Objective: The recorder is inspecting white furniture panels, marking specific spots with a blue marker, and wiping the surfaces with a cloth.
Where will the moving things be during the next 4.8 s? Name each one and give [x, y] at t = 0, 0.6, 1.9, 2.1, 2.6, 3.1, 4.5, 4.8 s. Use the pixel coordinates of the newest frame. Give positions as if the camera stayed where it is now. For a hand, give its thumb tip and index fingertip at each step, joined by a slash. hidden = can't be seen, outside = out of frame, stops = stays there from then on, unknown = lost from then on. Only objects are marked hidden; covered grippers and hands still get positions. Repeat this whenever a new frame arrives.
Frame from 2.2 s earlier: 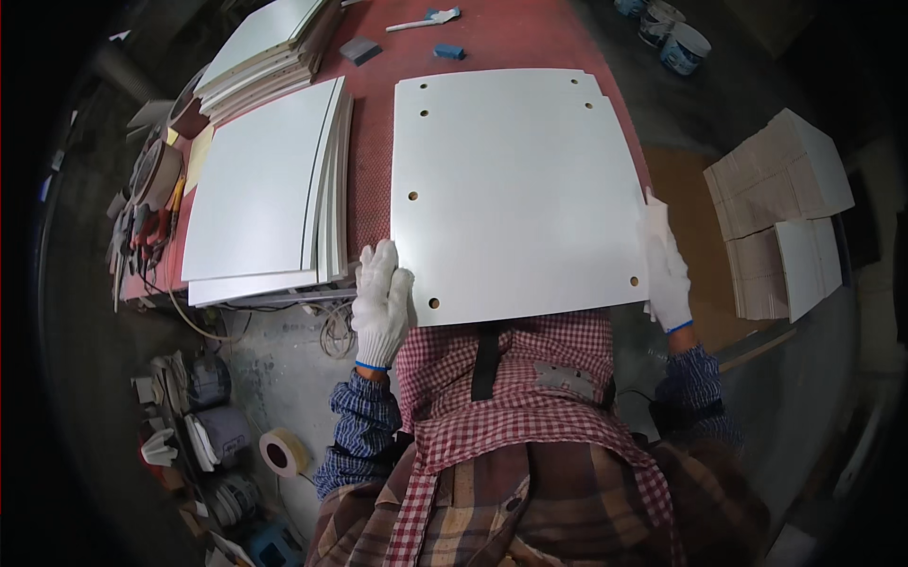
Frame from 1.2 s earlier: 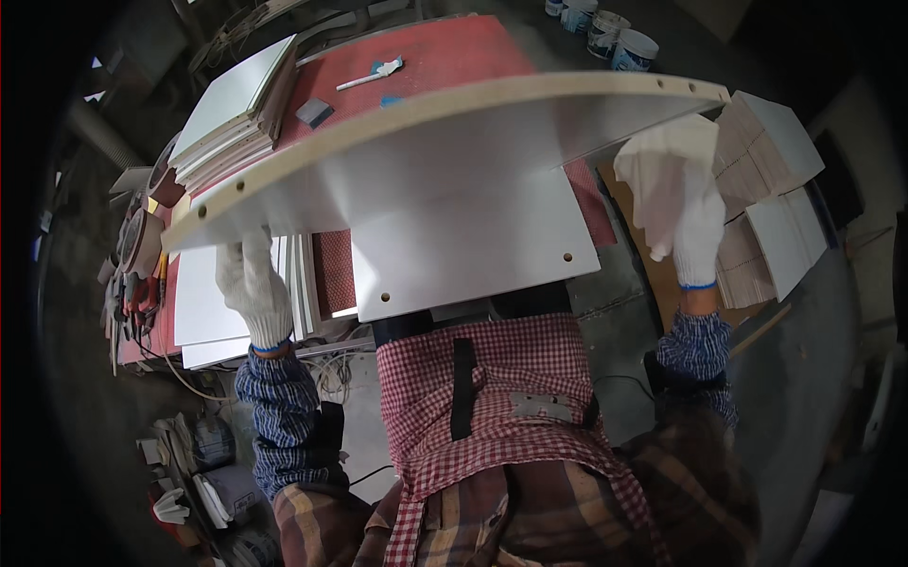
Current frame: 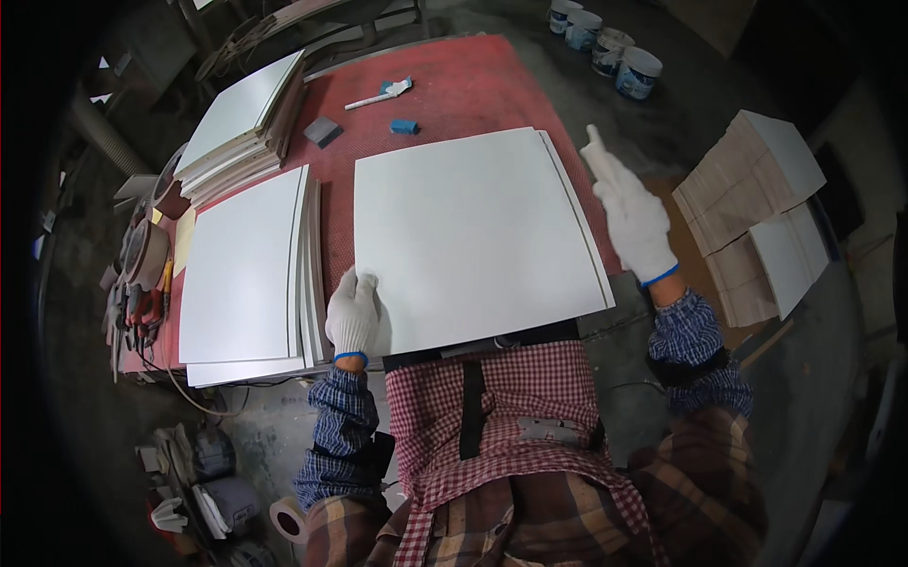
white furniture panel: [475, 238] [452, 226] [442, 242] [442, 242] [446, 242] [453, 245] [455, 245] [446, 248]
cream wiping cloth: [599, 167] [507, 157] [484, 275] [423, 297] [480, 207] [456, 201] [369, 227] [464, 201]
left hand: [369, 273]/[365, 270] [405, 305]/[367, 278] [318, 438]/[294, 385] [348, 390]/[322, 362] [539, 331]/[513, 290] [544, 326]/[529, 288] [538, 321]/[533, 288] [535, 331]/[533, 297]
right hand: [601, 186]/[608, 164] [540, 194]/[535, 159] [528, 323]/[508, 279] [435, 352]/[409, 314] [534, 230]/[520, 198] [549, 217]/[531, 191] [461, 223]/[442, 201] [520, 165]/[521, 151]

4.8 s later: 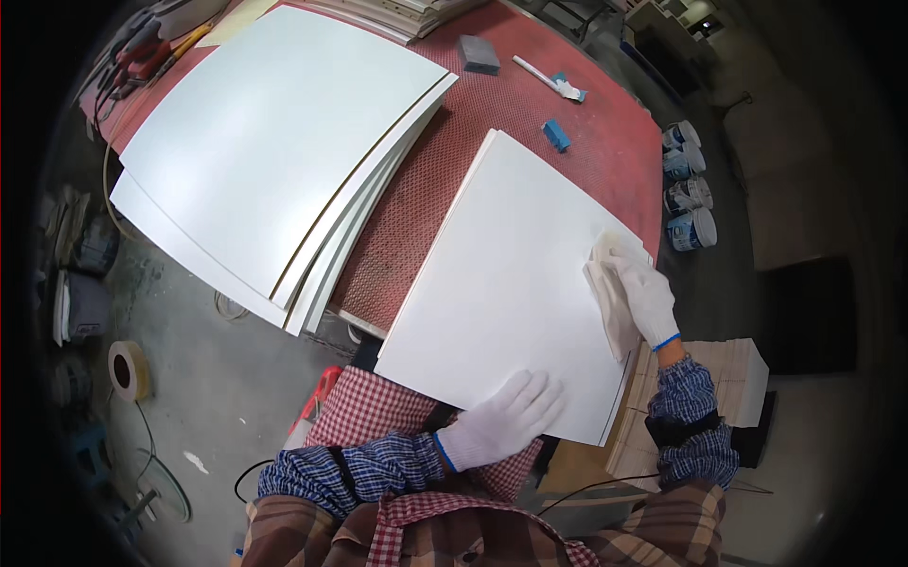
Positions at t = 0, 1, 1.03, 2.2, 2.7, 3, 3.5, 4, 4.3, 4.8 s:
white furniture panel: [514, 283] [522, 321] [522, 320] [529, 309] [532, 234] [536, 228] [533, 226] [537, 228] [551, 219] [556, 226]
blue block marker: [555, 135] [609, 102] [609, 102] [426, 344] [374, 375] [370, 377] [375, 379] [371, 384] [366, 364] [386, 361]
left hand: [536, 423]/[559, 396] [533, 434]/[549, 406] [532, 434]/[549, 406] [538, 401]/[555, 384] [562, 408]/[578, 390] [562, 406]/[581, 390] [563, 400]/[581, 376] [560, 411]/[579, 385] [563, 401]/[579, 391] [562, 402]/[572, 389]
right hand: [623, 265]/[627, 249] [621, 110]/[619, 92] [621, 109]/[618, 91] [474, 325]/[447, 271] [435, 356]/[380, 344] [419, 358]/[373, 349] [433, 360]/[381, 349] [410, 360]/[373, 357] [410, 345]/[371, 333] [433, 339]/[385, 327]

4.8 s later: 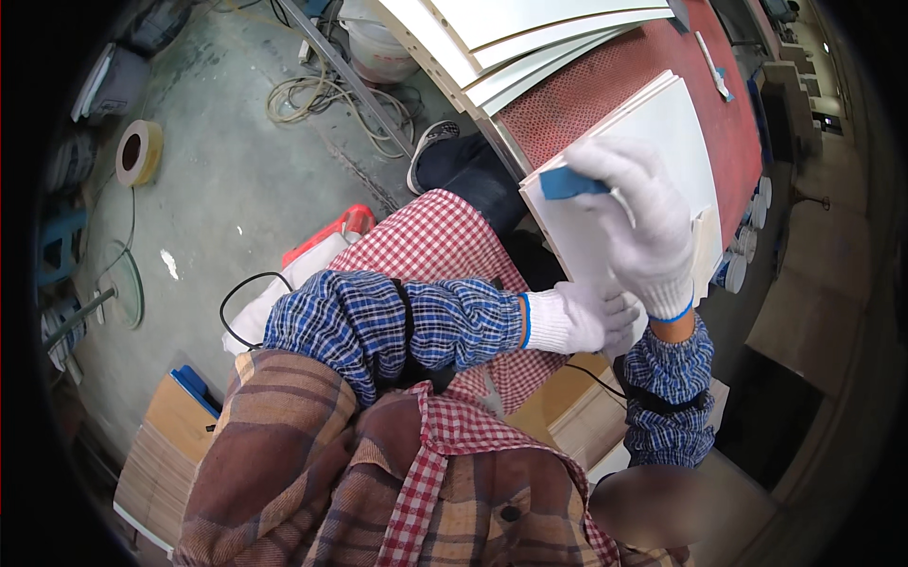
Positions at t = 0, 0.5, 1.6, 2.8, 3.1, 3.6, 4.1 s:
white furniture panel: [674, 177] [609, 214] [666, 173] [617, 200] [635, 211] [625, 217] [600, 259]
blue block marker: [572, 183] [593, 172] [569, 171] [645, 161] [717, 177] [748, 114] [739, 106]
left hand: [605, 330]/[621, 322] [596, 333]/[607, 325] [599, 337]/[601, 329] [596, 334]/[614, 324] [603, 340]/[632, 327] [582, 354]/[613, 333] [587, 374]/[618, 352]
right hand: [585, 196]/[574, 154] [599, 169]/[597, 129] [560, 184]/[577, 141] [647, 168]/[666, 144] [732, 176]/[731, 158] [747, 112]/[759, 107] [741, 110]/[744, 95]

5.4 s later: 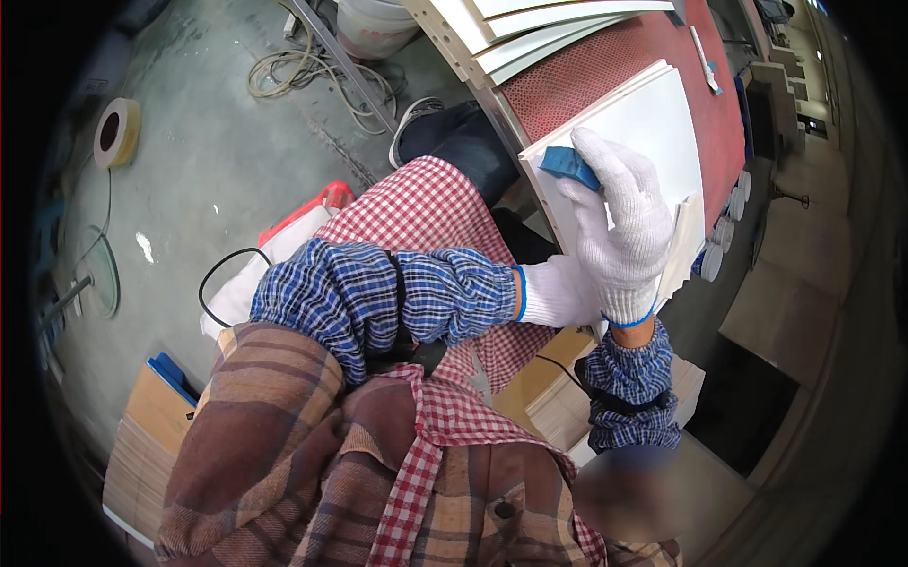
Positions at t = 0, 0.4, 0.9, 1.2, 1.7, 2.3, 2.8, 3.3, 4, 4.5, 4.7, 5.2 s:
white furniture panel: [650, 156] [648, 150] [648, 148] [648, 148] [651, 158] [670, 185] [640, 178] [648, 172] [640, 170] [653, 213] [653, 213] [660, 206]
cream wiping cloth: [687, 244] [687, 244] [687, 244] [687, 244] [687, 244] [687, 244] [687, 244] [687, 244] [696, 219] [604, 212] [604, 261] [656, 233]
blue block marker: [569, 166] [560, 164] [562, 169] [558, 169] [555, 167] [592, 140] [674, 225] [718, 122] [707, 112] stops
left hand: [600, 312]/[608, 301] [616, 302]/[643, 279] [608, 311]/[629, 295] [606, 311]/[622, 296] [599, 309]/[606, 298] [614, 308]/[612, 305] [595, 305]/[620, 295] [570, 324]/[598, 309] [568, 316]/[596, 305] [453, 338]/[491, 340] [416, 320]/[446, 318] [531, 222]/[510, 241]
right hand: [560, 185]/[581, 135] [557, 184]/[564, 135] [559, 187]/[566, 135] [557, 185]/[562, 133] [553, 183]/[555, 132] [581, 166]/[600, 122] [664, 246]/[686, 222] [714, 130]/[719, 130] [657, 216]/[692, 187] [481, 208]/[518, 132] [498, 267]/[518, 207] [548, 201]/[580, 156]

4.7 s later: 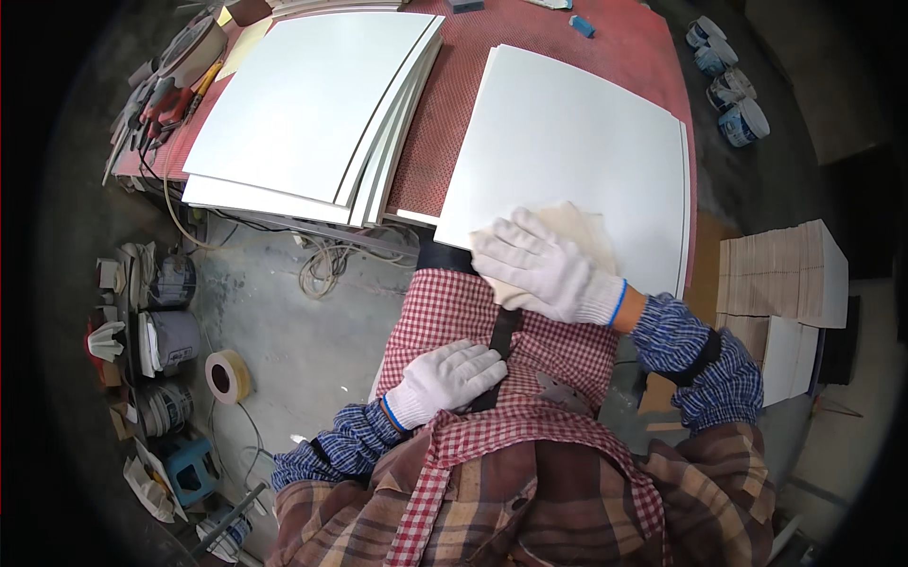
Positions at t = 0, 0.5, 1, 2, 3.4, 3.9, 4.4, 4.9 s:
white furniture panel: [575, 167] [575, 155] [570, 160] [580, 165] [591, 170] [570, 173] [583, 224] [450, 154]
cream wiping cloth: [550, 248] [567, 192] [643, 111] [545, 247] [678, 202] [682, 137] [708, 304] [686, 319]
left hand: [481, 382]/[502, 367] [508, 256]/[519, 277] [498, 256]/[510, 280] [504, 278]/[506, 265] [525, 268]/[552, 225] [536, 290]/[543, 290] [543, 301]/[542, 266] [337, 190]/[350, 169]
right hand: [508, 307]/[479, 260] [510, 231]/[502, 178] [584, 91]/[582, 81] [493, 305]/[465, 276] [620, 213]/[629, 166] [660, 130]/[665, 115] [709, 281]/[700, 254] [735, 311]/[718, 280]

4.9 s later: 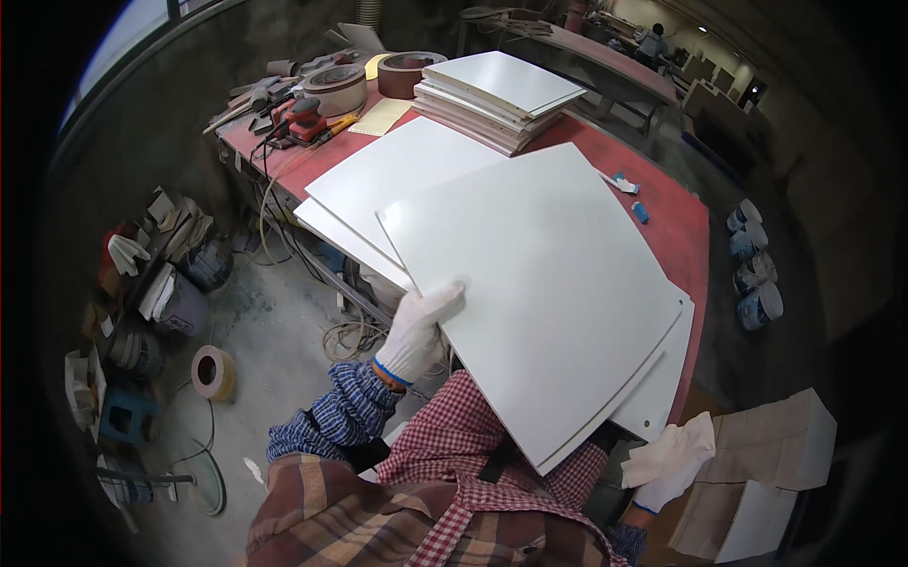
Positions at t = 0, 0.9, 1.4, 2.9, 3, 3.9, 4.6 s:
white furniture panel: [536, 291] [427, 206] [418, 209] [421, 203] [419, 205] [433, 204] [433, 204]
cream wiping cloth: [664, 454] [647, 432] [491, 307] [484, 305] [486, 310] [610, 377] [586, 353]
left hand: [458, 283]/[464, 273] [332, 211]/[335, 236] [325, 177]/[329, 166] [335, 165]/[323, 163] [337, 167]/[325, 161] [526, 325]/[519, 288] [514, 321]/[515, 296]
right hand: [707, 451]/[697, 431] [688, 429]/[674, 409] [492, 281]/[499, 259] [487, 277]/[492, 260] [501, 276]/[499, 263] [599, 377]/[615, 347] [552, 361]/[580, 324]

